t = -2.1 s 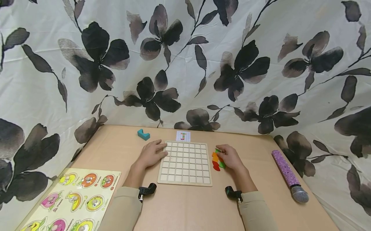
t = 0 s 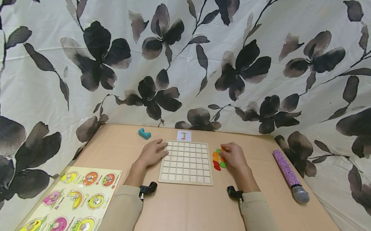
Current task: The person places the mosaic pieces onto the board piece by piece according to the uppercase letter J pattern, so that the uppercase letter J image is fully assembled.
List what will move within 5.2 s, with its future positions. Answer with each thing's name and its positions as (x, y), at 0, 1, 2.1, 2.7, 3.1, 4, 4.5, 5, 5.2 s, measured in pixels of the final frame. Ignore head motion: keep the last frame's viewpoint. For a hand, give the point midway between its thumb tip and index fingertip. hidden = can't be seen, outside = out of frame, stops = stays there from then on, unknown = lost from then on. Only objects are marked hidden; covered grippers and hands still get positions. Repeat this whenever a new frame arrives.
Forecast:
orange square tile: (222, 151) (204, 144) (184, 147) (181, 148) stops
right hand: (220, 149) (202, 145) (183, 149) (180, 150) (180, 150) (179, 150) (179, 147) (182, 143) (185, 141)

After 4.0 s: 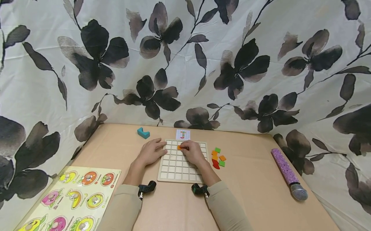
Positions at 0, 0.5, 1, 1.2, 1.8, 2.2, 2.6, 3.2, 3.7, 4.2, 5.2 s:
right hand: (179, 149) (179, 146) (181, 142) (184, 140) (200, 135) (206, 134) (210, 135) (213, 139) (215, 145) (216, 149) (216, 150)

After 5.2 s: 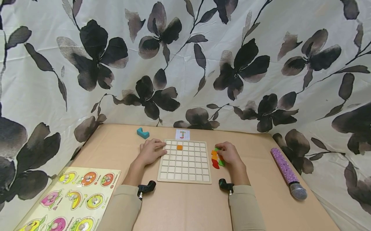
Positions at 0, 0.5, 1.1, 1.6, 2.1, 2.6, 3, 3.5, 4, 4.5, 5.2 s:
green square tile: (217, 149) (218, 148) (217, 147) (211, 145) (202, 144) (195, 143) (191, 143) (187, 145) (186, 147) stops
right hand: (216, 150) (216, 149) (216, 148) (211, 146) (202, 144) (195, 144) (190, 144) (187, 146) stops

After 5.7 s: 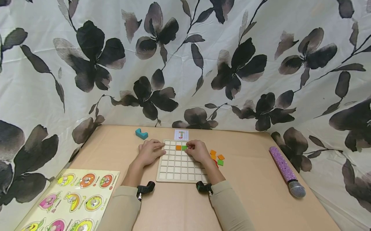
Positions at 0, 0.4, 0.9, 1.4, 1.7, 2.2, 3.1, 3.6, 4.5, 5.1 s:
right hand: (184, 148) (185, 146) (190, 142) (199, 139) (204, 138) (209, 141) (210, 150) (210, 152) (210, 152) (213, 149)

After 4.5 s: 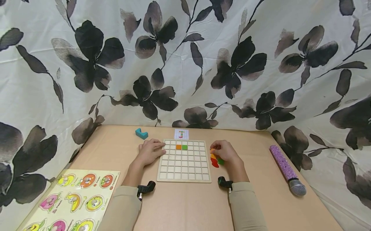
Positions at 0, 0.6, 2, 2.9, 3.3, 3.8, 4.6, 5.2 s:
orange square tile: (213, 151) (213, 149) (201, 143) (193, 144) (190, 146) stops
right hand: (210, 151) (212, 148) (201, 143) (193, 143) (190, 146) stops

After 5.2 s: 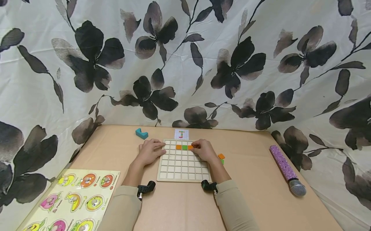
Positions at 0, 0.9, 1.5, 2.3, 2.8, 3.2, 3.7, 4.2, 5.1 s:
right hand: (190, 148) (190, 146) (197, 143) (209, 144) (216, 146) (221, 149) (222, 155) stops

